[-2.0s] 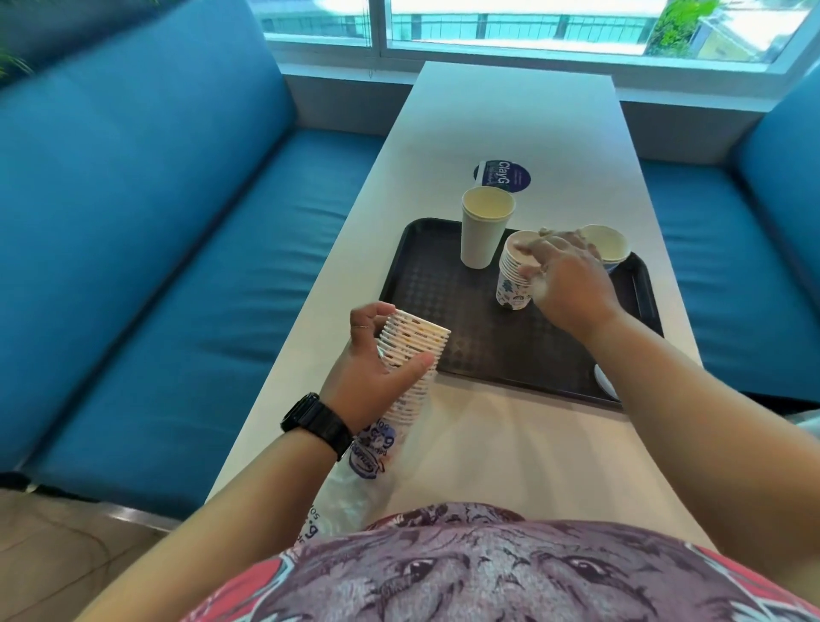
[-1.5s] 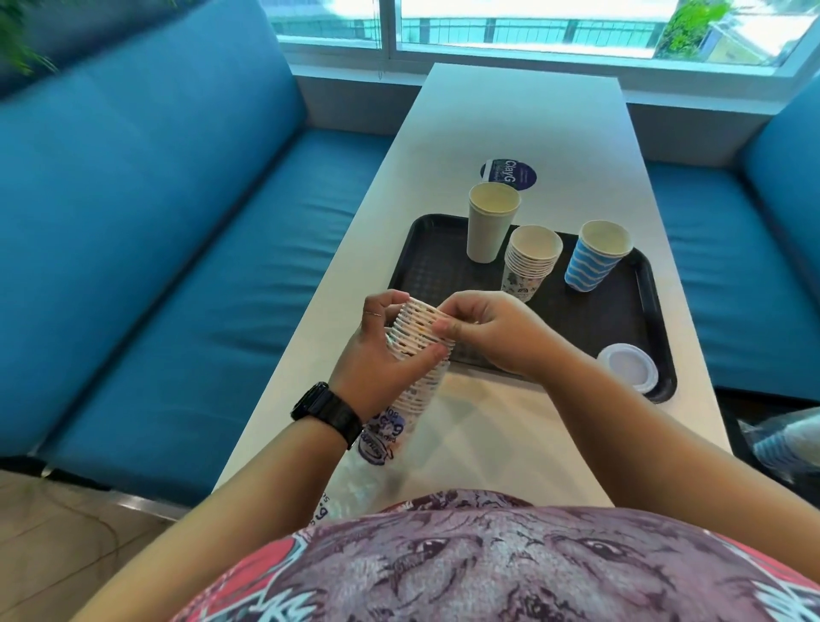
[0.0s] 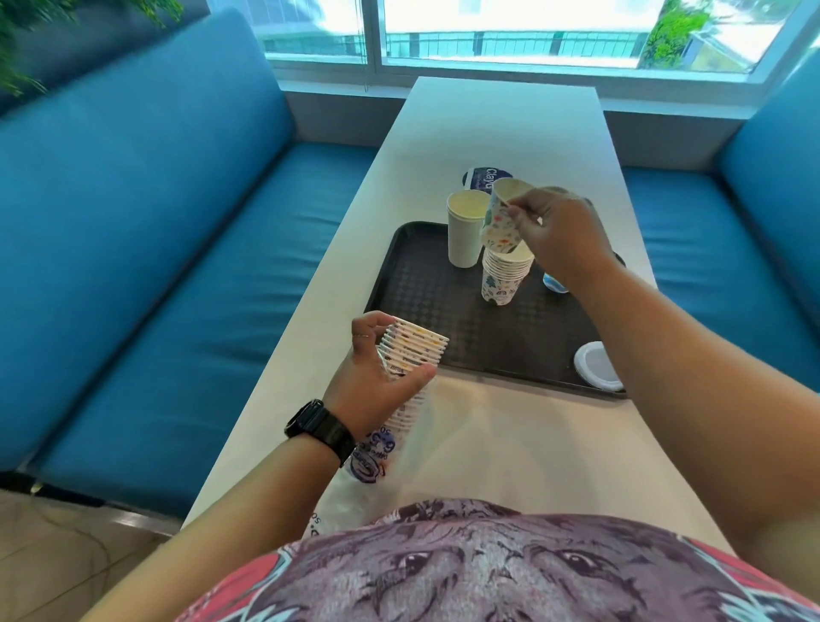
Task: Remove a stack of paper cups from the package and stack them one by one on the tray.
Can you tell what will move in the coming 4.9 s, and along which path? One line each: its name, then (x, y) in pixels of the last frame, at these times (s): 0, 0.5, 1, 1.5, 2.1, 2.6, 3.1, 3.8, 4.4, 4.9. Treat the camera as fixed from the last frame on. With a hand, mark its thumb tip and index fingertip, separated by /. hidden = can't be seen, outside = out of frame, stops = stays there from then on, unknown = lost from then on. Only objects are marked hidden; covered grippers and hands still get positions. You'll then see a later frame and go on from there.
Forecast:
stack of paper cups in plastic sleeve: (395, 401) (395, 395) (396, 400) (393, 408) (381, 424) (376, 426) (383, 400) (392, 385) (386, 393) (376, 409)
patterned paper cup: (507, 215) (505, 250) (506, 257) (506, 257) (506, 257) (506, 257) (506, 257) hidden hidden hidden
patterned paper cup: hidden hidden hidden (419, 341) (412, 350) (416, 330) (508, 209) (503, 242) stops
left hand: (426, 370)/(388, 322) (426, 365)/(392, 320) (428, 367)/(393, 324) (429, 376)/(390, 326) (421, 387)/(381, 336) (417, 386)/(377, 337) (419, 366)/(384, 316) (424, 355)/(392, 310) (421, 355)/(380, 312) (418, 365)/(377, 325)
right hand: (515, 209)/(508, 203) (507, 258)/(503, 258) (496, 261)/(492, 246) (446, 334)/(433, 334) (439, 336)/(429, 342) (445, 319)/(438, 318) (524, 206)/(521, 201) (519, 261)/(506, 244) (409, 328)/(406, 330) (421, 333)/(416, 345)

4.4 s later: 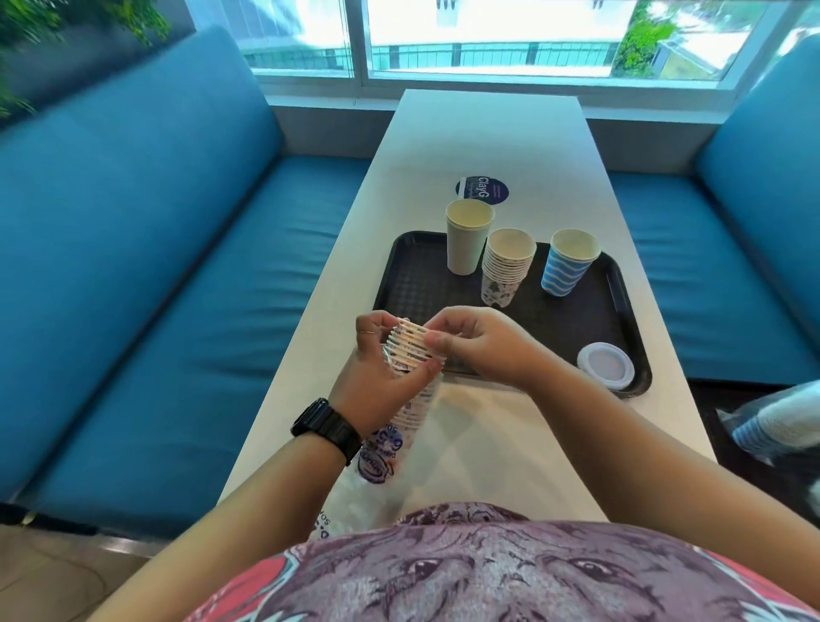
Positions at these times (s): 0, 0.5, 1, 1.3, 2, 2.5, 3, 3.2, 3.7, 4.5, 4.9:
stack of paper cups in plastic sleeve: (400, 403) (393, 419) (390, 437) (389, 422) (401, 385) (403, 392) (404, 438) (401, 462) (395, 491) (442, 440) (434, 410)
patterned paper cup: (416, 333) (419, 342) (431, 335) (475, 268) (506, 244) (510, 247) (510, 247) (510, 247) (510, 247) hidden hidden
patterned paper cup: hidden hidden hidden hidden hidden hidden hidden hidden (427, 402) (527, 249) (511, 212)
left hand: (433, 363)/(391, 322) (432, 374)/(390, 335) (430, 390)/(388, 348) (429, 378)/(391, 335) (435, 350)/(402, 310) (443, 353)/(405, 312) (442, 387)/(404, 339) (445, 407)/(401, 357) (445, 433)/(395, 388) (480, 385)/(437, 345) (469, 359)/(431, 320)
right hand: (421, 337)/(417, 339) (434, 342)/(429, 354) (442, 324)/(439, 331) (491, 255)/(487, 251) (513, 250)/(506, 247) (472, 265)/(465, 258) (409, 375)/(420, 361) (428, 391)/(430, 394) (455, 411)/(439, 420) (547, 227)/(530, 216) (525, 209)/(512, 192)

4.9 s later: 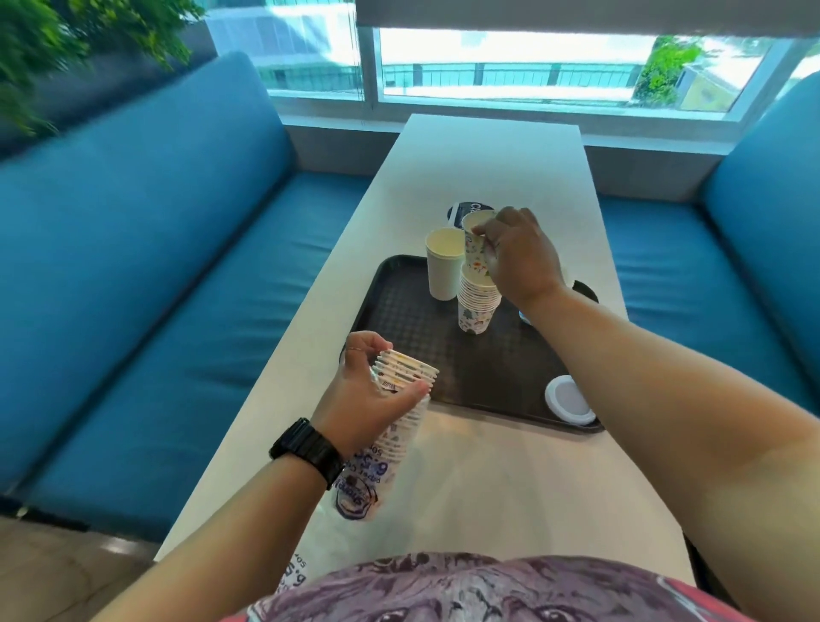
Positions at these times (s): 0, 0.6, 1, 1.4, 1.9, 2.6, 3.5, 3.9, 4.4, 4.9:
stack of paper cups in plastic sleeve: (382, 433) (403, 425) (415, 448) (454, 464) (468, 490) (433, 456) (416, 409) (417, 410) (420, 418) (432, 421)
patterned paper cup: (479, 244) (483, 273) (483, 273) (483, 273) (483, 273) (483, 273) hidden hidden hidden hidden
patterned paper cup: hidden hidden hidden hidden (496, 412) (467, 364) (482, 258) (482, 265) (491, 274) (491, 274)
left hand: (421, 386)/(385, 347) (438, 380)/(402, 343) (455, 401)/(417, 355) (505, 475)/(464, 359) (495, 469)/(460, 395) (469, 443)/(437, 364) (442, 395)/(416, 328) (443, 396)/(413, 330) (449, 400)/(415, 332) (460, 399)/(427, 343)
right hand: (490, 243)/(479, 226) (474, 286)/(471, 260) (428, 400)/(413, 360) (468, 411)/(458, 373) (513, 404)/(497, 400) (464, 357)/(471, 357) (490, 271)/(483, 265) (497, 281)/(480, 262) (451, 332)/(441, 334) (470, 342)/(459, 350)

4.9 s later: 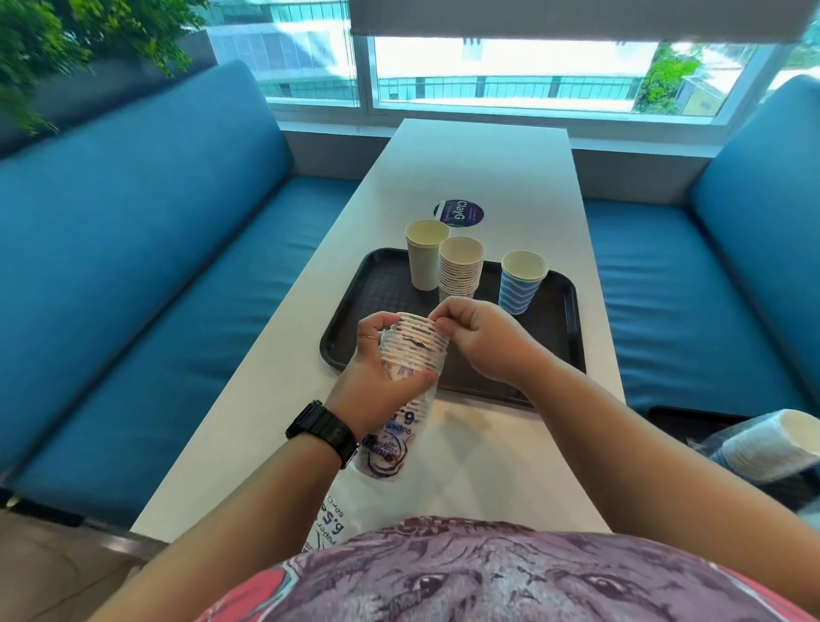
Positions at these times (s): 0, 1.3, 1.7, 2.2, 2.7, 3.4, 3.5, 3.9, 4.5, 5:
patterned paper cup: (420, 326) (459, 253) (457, 257) (463, 259) (463, 259) (463, 259) (463, 259) hidden hidden hidden
patterned paper cup: hidden hidden hidden hidden (412, 328) (431, 321) (432, 323) (455, 238) (458, 255) (463, 256)
right hand: (436, 320)/(424, 327) (471, 259)/(463, 258) (469, 265)/(457, 260) (435, 314)/(426, 310) (435, 323)/(422, 325) (445, 306)/(442, 313) (444, 307)/(441, 311) (474, 223)/(467, 220) (468, 267)/(461, 258) (448, 284)/(442, 262)

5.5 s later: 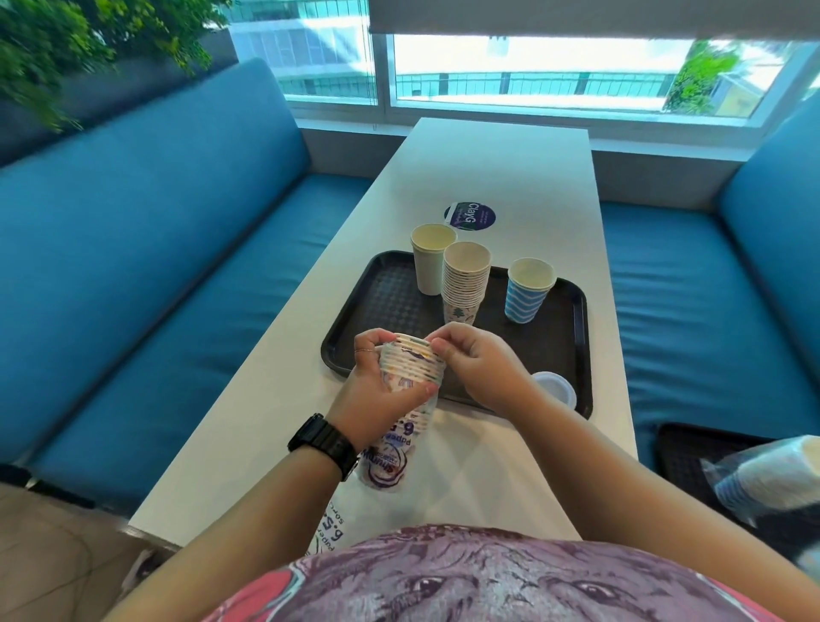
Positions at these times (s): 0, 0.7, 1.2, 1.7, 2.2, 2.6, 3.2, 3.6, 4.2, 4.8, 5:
patterned paper cup: (416, 345) (417, 346) (421, 342) (442, 282) (463, 236) (462, 259) stops
patterned paper cup: hidden hidden hidden hidden hidden hidden hidden (414, 350) (413, 345) (457, 256) (470, 215)
left hand: (429, 387)/(391, 338) (431, 390)/(397, 340) (430, 393)/(401, 340) (429, 393)/(406, 332) (427, 388)/(397, 325) (427, 390)/(395, 327) (425, 390)/(391, 337) (425, 385)/(389, 342) stops
right hand: (433, 342)/(422, 346) (435, 344)/(432, 349) (435, 342)/(430, 339) (462, 266)/(456, 261) (473, 228)/(471, 225) (483, 275)/(461, 258) (425, 324)/(415, 322) (426, 340)/(414, 346) (426, 335)/(417, 342) (467, 238)/(461, 230) (479, 203)/(474, 198)

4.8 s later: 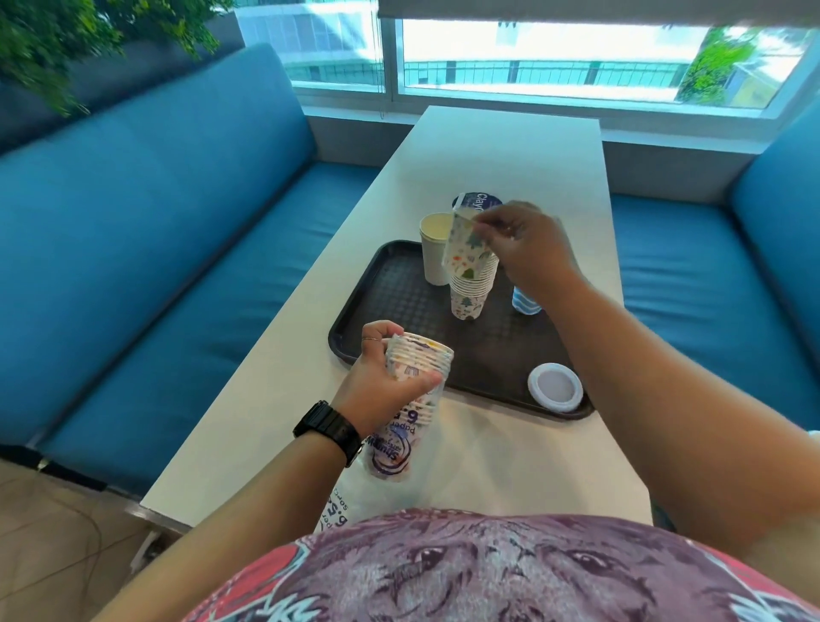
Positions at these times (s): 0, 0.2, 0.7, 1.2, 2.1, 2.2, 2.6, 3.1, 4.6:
stack of paper cups in plastic sleeve: (405, 405) (406, 404) (404, 405) (402, 400) (403, 409) (404, 411) (402, 410) (403, 402) (394, 380)
patterned paper cup: (468, 244) (482, 203) (470, 244) (475, 246) (475, 246) (475, 246) (475, 246) (475, 246) hidden
patterned paper cup: hidden hidden hidden hidden (417, 343) (420, 341) (435, 307) (476, 206) (474, 243)
left hand: (433, 376)/(398, 332) (434, 375)/(399, 333) (432, 377)/(398, 335) (431, 372)/(391, 331) (432, 378)/(395, 338) (433, 380)/(396, 338) (430, 381)/(395, 341) (429, 372)/(395, 334) (413, 333)/(372, 315)
right hand: (479, 226)/(472, 218) (491, 190)/(486, 186) (470, 250)/(463, 243) (426, 298)/(419, 297) (428, 336)/(423, 347) (430, 333)/(427, 343) (447, 284)/(442, 278) (478, 211)/(475, 209) (398, 413)/(403, 300)

